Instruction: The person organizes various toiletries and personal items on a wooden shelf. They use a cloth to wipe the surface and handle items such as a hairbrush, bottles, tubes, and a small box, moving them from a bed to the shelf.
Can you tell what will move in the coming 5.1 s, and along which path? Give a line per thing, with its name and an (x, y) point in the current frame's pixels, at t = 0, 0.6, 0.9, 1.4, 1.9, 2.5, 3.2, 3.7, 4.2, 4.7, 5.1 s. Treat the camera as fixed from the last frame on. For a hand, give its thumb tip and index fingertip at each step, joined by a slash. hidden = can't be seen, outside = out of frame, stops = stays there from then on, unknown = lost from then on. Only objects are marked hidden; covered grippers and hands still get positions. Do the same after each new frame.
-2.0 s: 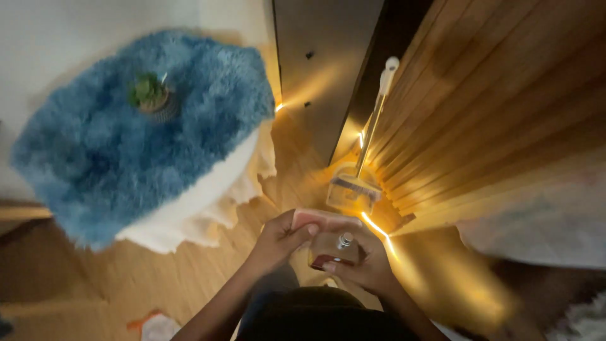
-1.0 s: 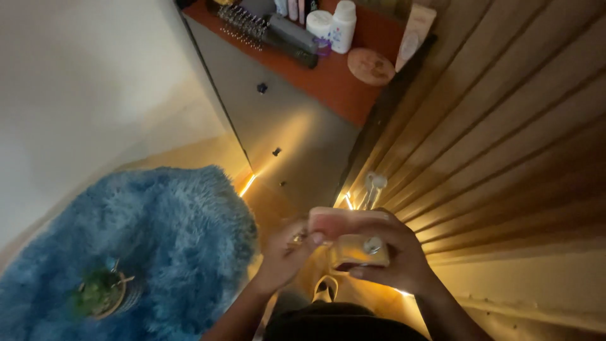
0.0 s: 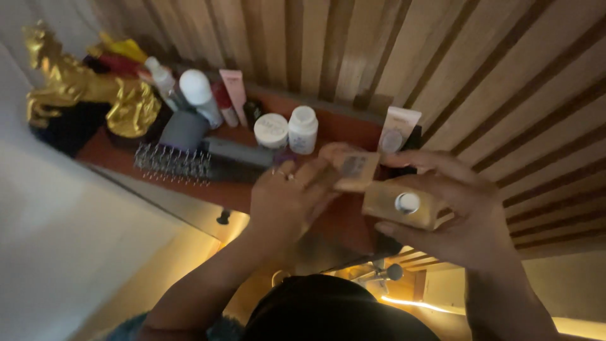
flat pink plastic box: (352, 169) (344, 170) (338, 169) (345, 170) (335, 169) (332, 162) (321, 168) (321, 168) (324, 165) (349, 171) (360, 167)
glass perfume bottle: (401, 205) (382, 191) (376, 188) (382, 150) (378, 144) (342, 212) (246, 111) (236, 119) (232, 125) stops
peach cosmetic tube: (397, 131) (397, 131) (397, 131) (397, 131) (397, 131) (397, 131) hidden hidden (335, 131) (383, 134) (390, 130)
small metal clips: hidden hidden hidden hidden hidden hidden (170, 145) (190, 130) (260, 196) (326, 201) (347, 203)
left hand: (333, 195)/(337, 172) (314, 200)/(325, 170) (332, 215)/(318, 158) (323, 215)/(330, 180) (319, 207)/(323, 176) (308, 203)/(318, 174) (187, 135)/(181, 108) (209, 138)/(209, 109) (269, 200)/(279, 159) (325, 204)/(335, 176) (346, 201)/(357, 175)
right hand: (383, 226)/(392, 182) (376, 213)/(390, 167) (378, 213)/(381, 170) (376, 174)/(393, 136) (371, 165)/(388, 127) (343, 230)/(344, 200) (247, 131)/(244, 101) (240, 136)/(240, 109) (329, 164)/(335, 122) (388, 132)/(398, 129) (399, 131)/(410, 125)

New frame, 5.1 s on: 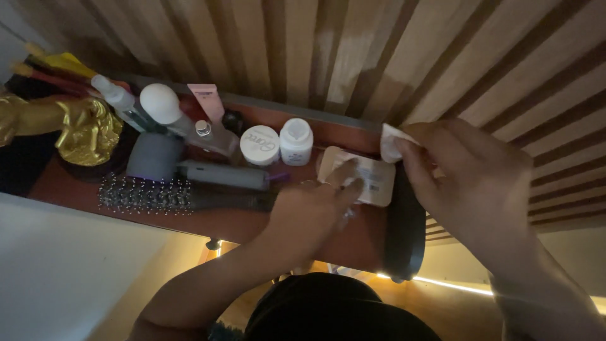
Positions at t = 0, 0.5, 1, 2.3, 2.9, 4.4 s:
flat pink plastic box: (358, 176) (346, 173) (343, 175) (343, 180) stops
peach cosmetic tube: (394, 143) (383, 145) (396, 143) (382, 142) (388, 148) (390, 154)
small metal clips: (347, 215) hidden hidden (357, 186) (348, 179) (341, 177)
left hand: (345, 212)/(355, 184) (340, 199)/(355, 178) (336, 200)/(349, 178) (340, 179)/(353, 167) (350, 204)/(358, 184) (357, 237)/(372, 200)
right hand: (404, 143)/(416, 136) (394, 146)/(403, 135) (401, 137)/(416, 125) (382, 142)/(395, 109) (391, 143)/(395, 111) (382, 229)/(404, 186)

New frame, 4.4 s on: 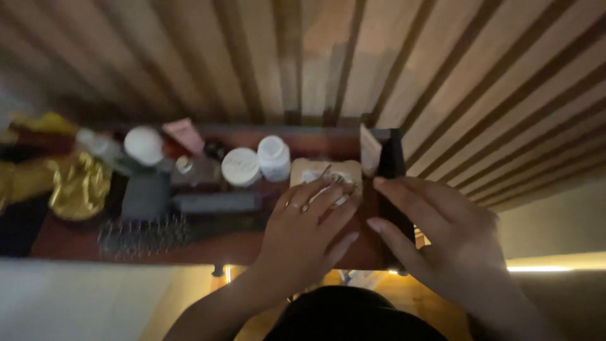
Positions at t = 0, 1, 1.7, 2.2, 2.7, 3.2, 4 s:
left hand: (354, 238)/(360, 201) outside outside outside outside outside outside
right hand: (373, 226)/(384, 183) outside outside outside outside outside outside

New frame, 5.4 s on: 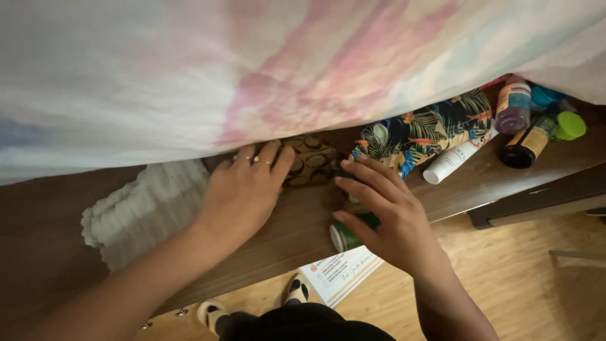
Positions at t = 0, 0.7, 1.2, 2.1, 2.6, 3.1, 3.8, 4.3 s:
white bottle with green cap: (352, 232) (352, 232) (417, 212) (392, 206) (460, 212) (470, 219) (472, 212) (469, 219)
dark spray bottle: (530, 140) (530, 140) (530, 140) (557, 160) (475, 165) (469, 176) (466, 170) (470, 171)
small mouthwash bottle: (512, 106) (512, 106) (512, 106) (512, 106) (512, 106) (512, 106) (523, 105) (550, 160)
left hand: (266, 184)/(281, 146) (294, 295)/(295, 253) (423, 234)/(420, 200) (440, 214)/(422, 183) (507, 238)/(507, 193) (505, 241)/(503, 196) (515, 232)/(507, 187) (509, 254)/(490, 204)
right hand: (339, 214)/(339, 179) (368, 246)/(378, 205) (504, 213)/(511, 183) (575, 174)/(594, 155) (491, 195)/(500, 145) (523, 177)/(510, 138) (515, 120)/(514, 95) (559, 202)/(575, 132)

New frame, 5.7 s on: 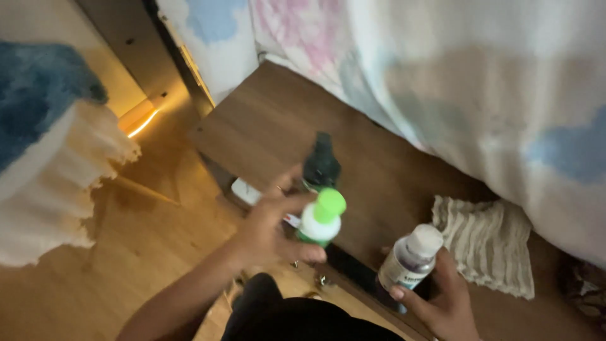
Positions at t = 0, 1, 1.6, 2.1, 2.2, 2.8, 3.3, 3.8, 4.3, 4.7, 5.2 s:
white ribbed cloth: (485, 242) (485, 242) (485, 242) (485, 242) (485, 242) (485, 238) (326, 175) (338, 176) (357, 168) (347, 182) (344, 160)
white bottle with green cap: (320, 222) (277, 104) (255, 104) (256, 91) (261, 94) (265, 104) (260, 95) (260, 95) (260, 95) (266, 100) (265, 102)
dark spray bottle: (321, 166) (292, 70) (281, 63) (281, 63) (281, 63) (281, 63) (281, 63) (281, 63) (281, 63) (283, 67) (285, 78)
small mouthwash bottle: (408, 264) (326, 100) (317, 100) (315, 98) (317, 98) (304, 99) (304, 99) (304, 99) (304, 99) (304, 99) (302, 109)
left hand: (321, 259)/(325, 200) (269, 133)/(294, 100) (258, 133)/(269, 98) (260, 116)/(264, 83) (264, 119)/(266, 85) (264, 133)/(267, 93) (260, 129)/(262, 76) (256, 123)/(270, 40) (263, 121)/(277, 31) (267, 126)/(288, 45) (265, 135)/(292, 55)
right hand: (394, 288)/(412, 244) (309, 125)/(336, 102) (300, 130)/(331, 101) (305, 128)/(332, 97) (305, 129)/(332, 98) (423, 214)/(474, 210) (276, 203)/(310, 166) (307, 198)/(331, 181) (320, 179)/(336, 143) (310, 198)/(322, 164) (303, 161)/(327, 121)

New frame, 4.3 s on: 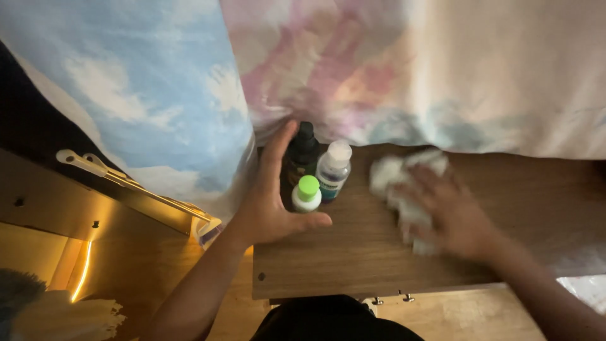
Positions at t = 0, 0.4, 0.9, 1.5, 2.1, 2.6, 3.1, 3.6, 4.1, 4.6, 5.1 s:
white ribbed cloth: (412, 194) (410, 211) (396, 192) (383, 200) (346, 189) (291, 187) (301, 224) (359, 236) (450, 234) (528, 233) (572, 207)
white bottle with green cap: (306, 196) (306, 194) (307, 198) (312, 235) (293, 237) (212, 292) (248, 307) (258, 200) (347, 208) (419, 203) (429, 198)
dark spray bottle: (302, 153) (303, 152) (314, 162) (321, 196) (287, 195) (238, 242) (227, 234) (234, 144) (349, 155) (424, 155) (435, 150)
small mouthwash bottle: (332, 171) (332, 171) (345, 179) (344, 226) (324, 232) (274, 289) (263, 280) (283, 181) (373, 202) (441, 198) (451, 186)
left hand: (329, 221)/(290, 125) (328, 220)/(290, 126) (333, 231)/(306, 135) (362, 265)/(333, 172) (330, 241)/(318, 207) (256, 302)/(255, 264) (240, 296)/(240, 256) (282, 178)/(267, 159) (387, 198)/(374, 172) (468, 198)/(447, 171) (479, 197)/(462, 167)
right hand: (398, 230)/(386, 186) (404, 254)/(381, 212) (365, 222)/(359, 169) (347, 260)/(338, 216) (345, 211)/(326, 175) (287, 201)/(267, 165) (313, 265)/(277, 238) (371, 276)/(340, 248) (454, 284)/(424, 254) (513, 277)/(485, 247) (523, 242)/(498, 201)

